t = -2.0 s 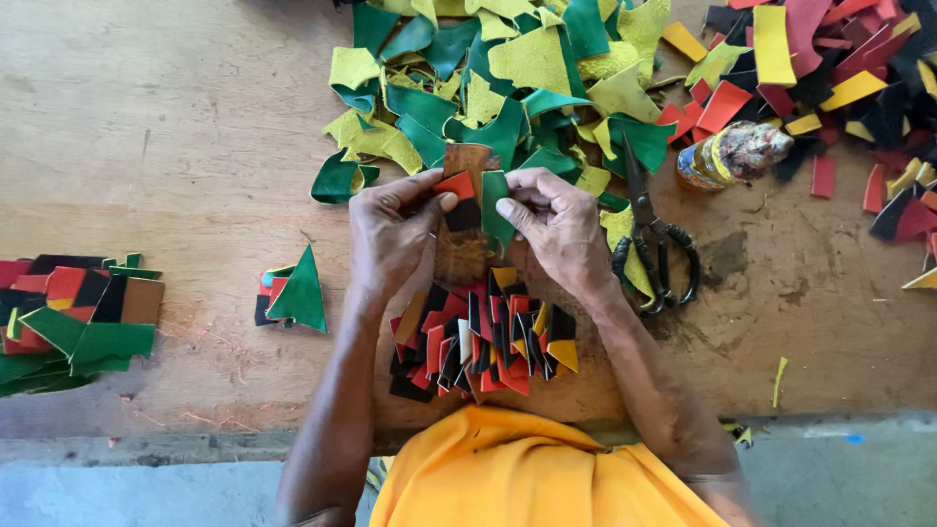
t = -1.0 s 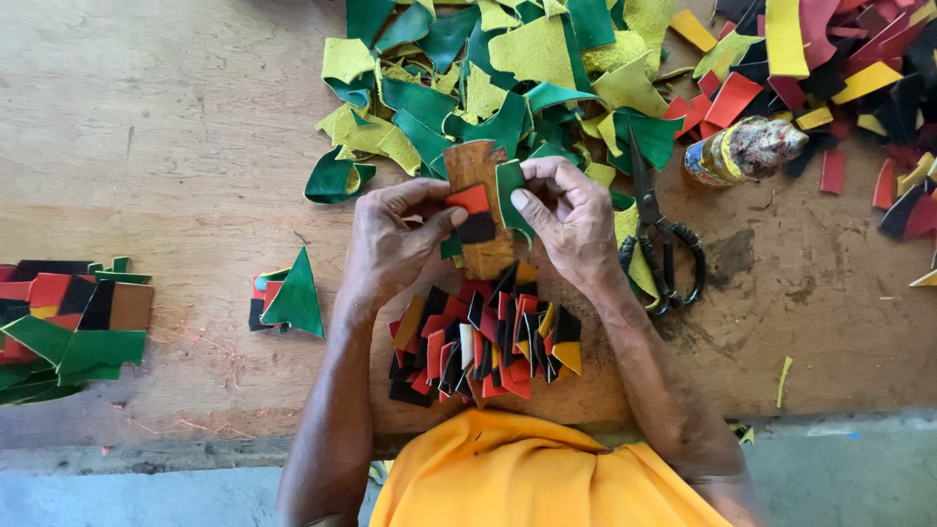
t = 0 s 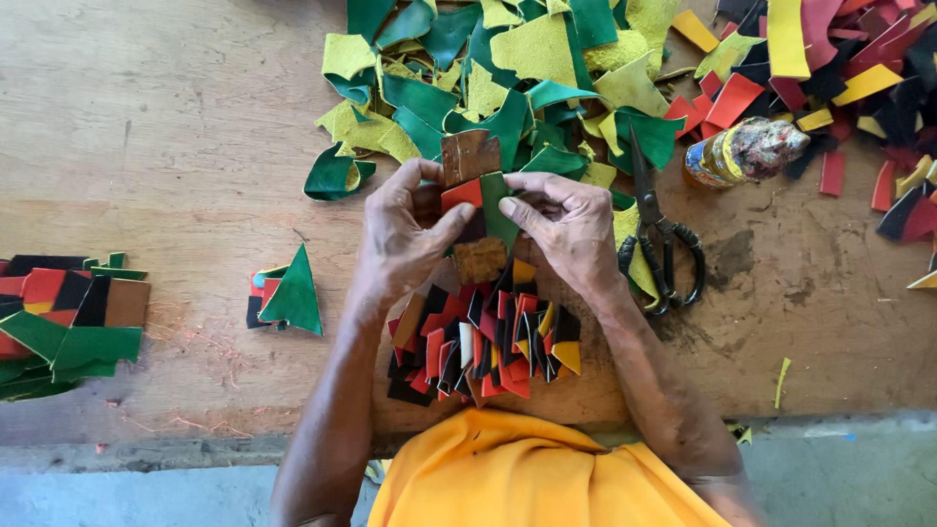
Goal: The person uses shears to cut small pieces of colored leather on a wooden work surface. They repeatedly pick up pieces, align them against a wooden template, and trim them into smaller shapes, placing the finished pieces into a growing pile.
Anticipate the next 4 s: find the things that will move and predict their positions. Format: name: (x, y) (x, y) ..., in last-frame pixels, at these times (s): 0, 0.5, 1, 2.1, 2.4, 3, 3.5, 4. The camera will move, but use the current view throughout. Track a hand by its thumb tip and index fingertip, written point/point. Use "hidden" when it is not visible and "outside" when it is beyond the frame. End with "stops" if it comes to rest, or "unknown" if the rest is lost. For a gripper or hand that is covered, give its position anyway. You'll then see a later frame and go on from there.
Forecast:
wooden template: (474, 206) (463, 206) (417, 185) (431, 199) (437, 197) (444, 156) stops
red and black leather piece: (464, 208) (450, 202) (405, 183) (421, 198) (428, 193) (314, 284) (277, 278) (277, 278)
green leather piece: (498, 209) (487, 211) (456, 192) (465, 192) (477, 181) (400, 273) (312, 282) (307, 273)
left hand: (469, 209)/(455, 184) (471, 206)/(456, 182) (425, 177)/(406, 161) (447, 192)/(429, 170) (443, 196)/(399, 150) (302, 275)/(285, 272) (334, 299)/(260, 238) (331, 279)/(260, 227)
right hand: (504, 205)/(503, 178) (511, 192)/(504, 180) (594, 151)/(581, 146) (480, 219)/(488, 189) (484, 211)/(492, 192) (415, 265)/(396, 253) (314, 278)/(284, 253) (498, 222)/(487, 197)

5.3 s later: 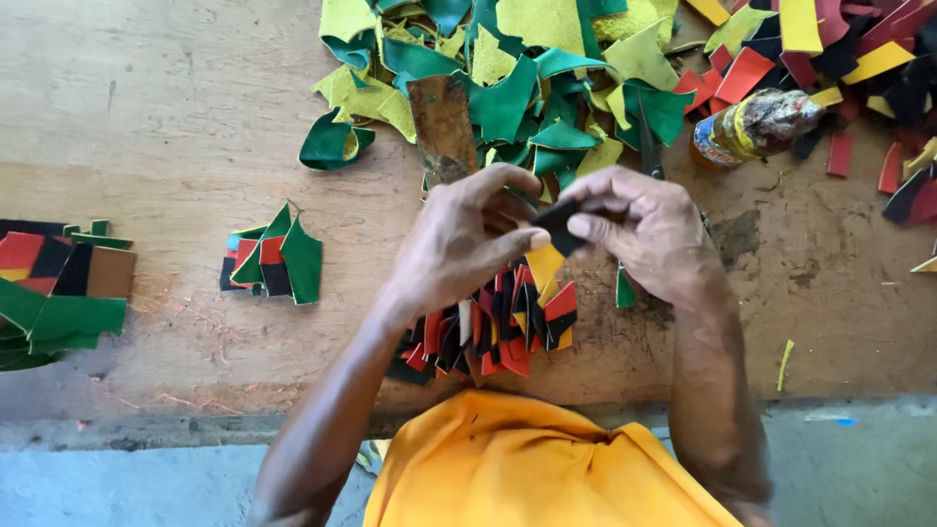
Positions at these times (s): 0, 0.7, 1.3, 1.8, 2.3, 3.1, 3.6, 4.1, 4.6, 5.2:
wooden template: (444, 132) (444, 132) (444, 132) (444, 132) (424, 108) (437, 149) (526, 118) (519, 148) (517, 166) (512, 170)
black-handled shears: (650, 158) (648, 192) (659, 229) (635, 235) (610, 241) (603, 225) (596, 92) (588, 99) (581, 108) (581, 109)
black and yellow leather piece: (553, 244) (526, 201) (517, 145) (521, 110) (440, 158) (427, 151) (506, 149) (504, 163) stops
left hand: (539, 236)/(530, 198) (530, 193)/(529, 172) (517, 166)/(514, 115) (529, 135)/(514, 83) (433, 164)/(404, 132) (418, 159)/(386, 123) (495, 156)/(482, 118) (487, 160)/(484, 131) (488, 168)/(479, 131) (486, 170)/(475, 128)
right hand: (578, 221)/(569, 196) (630, 254)/(648, 225) (661, 286)/(674, 266) (599, 279)/(608, 270) (579, 280)/(588, 274) (565, 267)/(573, 260) (534, 147)/(564, 125) (539, 152)/(558, 137) (537, 157)/(555, 147) (537, 163)/(552, 147)

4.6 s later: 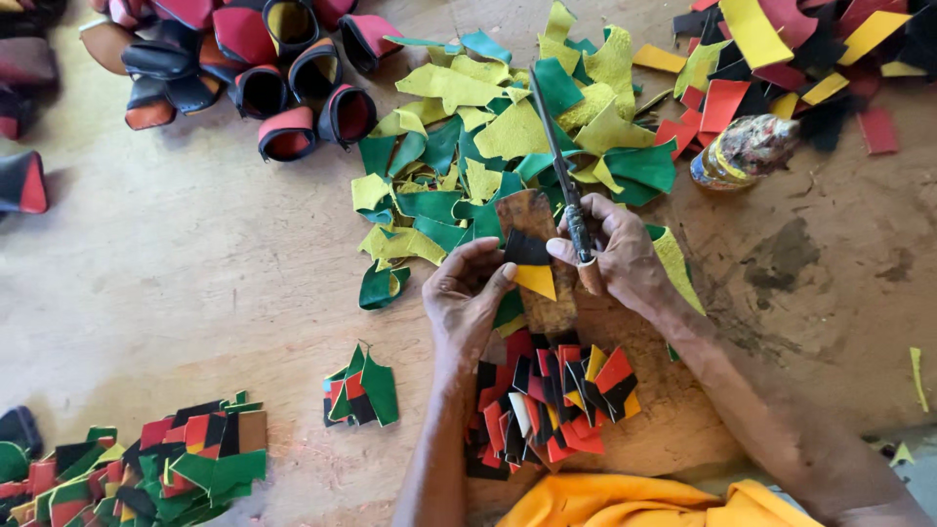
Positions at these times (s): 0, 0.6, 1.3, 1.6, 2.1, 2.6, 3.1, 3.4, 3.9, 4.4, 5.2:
black and yellow leather piece: (530, 265) (527, 265) (510, 245) (513, 245) (511, 247) (515, 256) (515, 264) (512, 259) (514, 253) (517, 254) (522, 255)
left hand: (511, 268)/(496, 241) (509, 271)/(491, 241) (502, 266)/(501, 268) (495, 263)/(498, 267) (475, 257)/(493, 262) (493, 266)/(496, 266) (499, 271)/(489, 248) (500, 269)/(496, 273) (503, 269)/(500, 279) (504, 272)/(506, 278) (509, 272)/(509, 272)

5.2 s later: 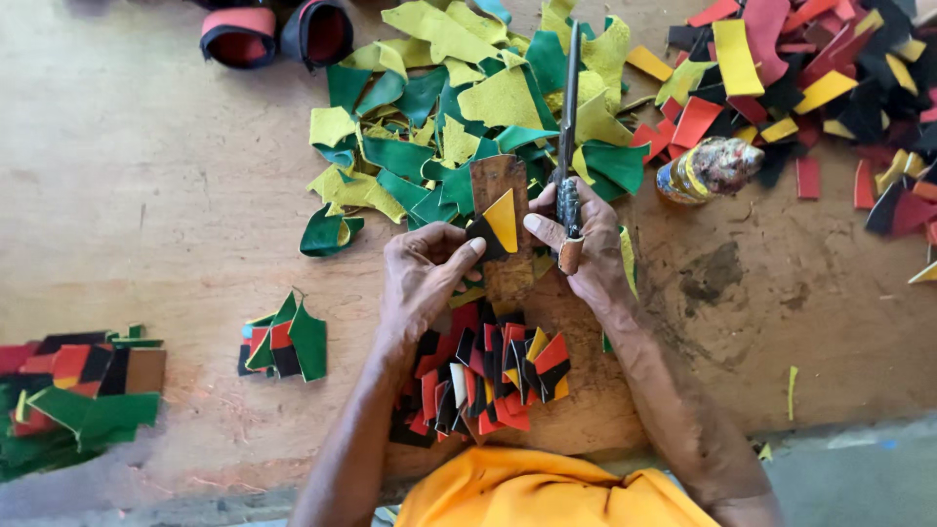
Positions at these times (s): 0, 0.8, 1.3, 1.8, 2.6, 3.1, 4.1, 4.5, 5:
black and yellow leather piece: (493, 227) (490, 229) (493, 229) (497, 226) (491, 249) (495, 252) stops
left hand: (477, 242)/(476, 242) (470, 243)/(475, 246) (477, 245)/(478, 249) (476, 242)/(477, 243) (475, 245)/(470, 212) (479, 240)/(465, 214) (476, 241)/(468, 216) (484, 248)/(475, 221) (482, 247)/(476, 224)

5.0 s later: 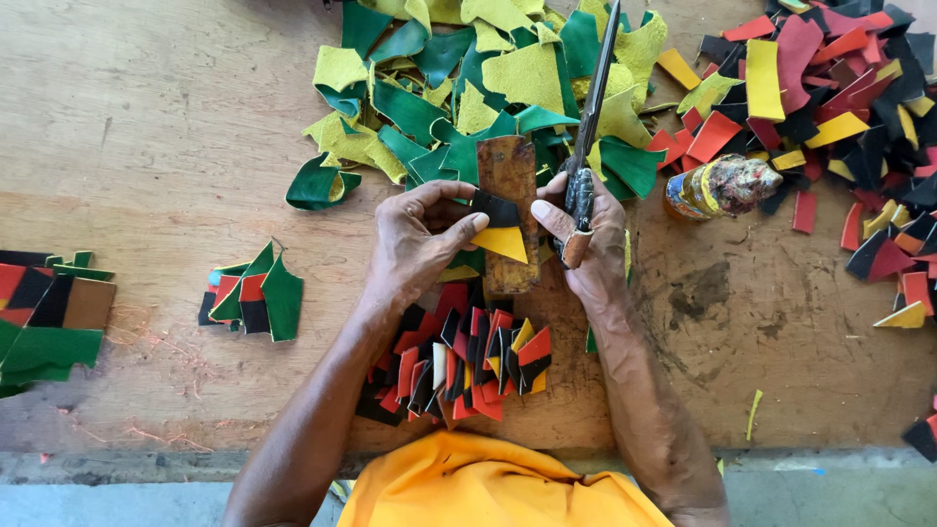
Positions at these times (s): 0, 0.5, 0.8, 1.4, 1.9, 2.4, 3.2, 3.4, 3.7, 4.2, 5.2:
black-handled shears: (583, 158) (587, 158) (587, 158) (585, 157) (589, 150) (636, 191) (601, 225) (600, 211) (568, 183) (587, 176) (601, 176)
black and yellow leather piece: (496, 227) (499, 222) (499, 220) (490, 211) (493, 210) (482, 204) (480, 205) (484, 209) (494, 216) (500, 222) (488, 210)
left hand: (481, 218)/(476, 192) (483, 213)/(477, 206) (436, 168)/(470, 187) (472, 202)/(468, 186) (483, 208)/(476, 177) (475, 202)/(466, 171) (472, 205)/(464, 177) (477, 208)/(470, 179) (485, 212)/(479, 185) (493, 222)/(488, 186) (478, 218)/(481, 182)
right hand: (537, 207)/(552, 188) (538, 206)/(557, 185) (539, 205)/(557, 184) (536, 206)/(556, 183) (538, 199)/(556, 183) (596, 221)/(595, 226) (569, 257)/(575, 255) (560, 247)/(569, 241) (539, 225)/(548, 211) (540, 226)/(557, 211) (552, 219)/(571, 207)

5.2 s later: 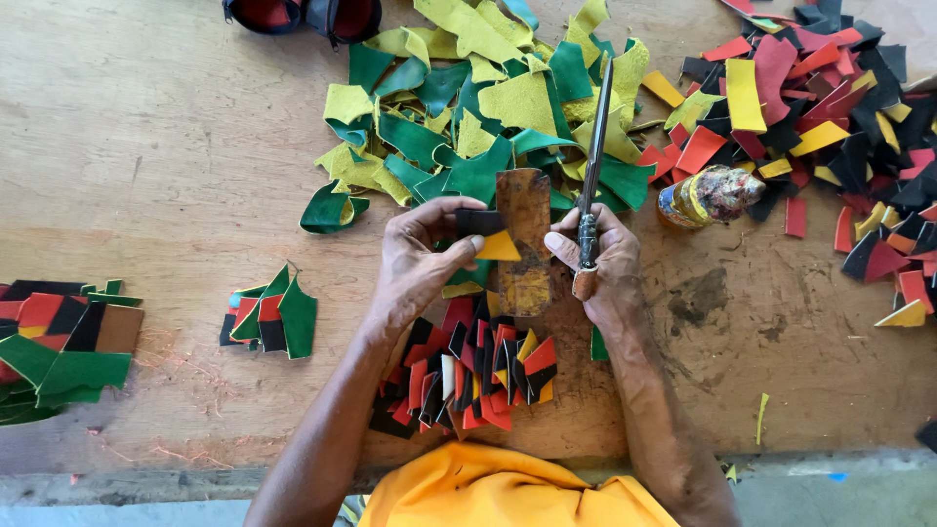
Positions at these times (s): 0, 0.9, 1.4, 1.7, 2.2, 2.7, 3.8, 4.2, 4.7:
wooden template: (523, 242) (512, 256) (516, 257) (514, 252) (517, 252) (519, 254) (477, 214) (478, 216) (441, 218)
black-handled shears: (589, 198) (574, 209) (572, 209) (576, 204) (582, 201) (582, 202) (640, 215) (622, 221) (649, 296)
black and yellow leather piece: (488, 234) (501, 258) (508, 259) (506, 255) (509, 256) (512, 258) (471, 221) (471, 223) (433, 223)
left hand: (479, 242)/(479, 210) (498, 251)/(478, 206) (490, 230)/(478, 204) (497, 250)/(489, 215) (500, 252)/(494, 215) (502, 253)/(494, 216) (470, 221)/(449, 195) (471, 221)/(447, 193) (436, 221)/(424, 193)
right hand: (547, 240)/(564, 228) (536, 251)/(550, 233) (531, 258)/(550, 235) (540, 253)/(555, 232) (547, 248)/(559, 229) (537, 258)/(558, 233) (615, 239)/(602, 244) (596, 247)/(596, 246) (652, 328)/(670, 307)

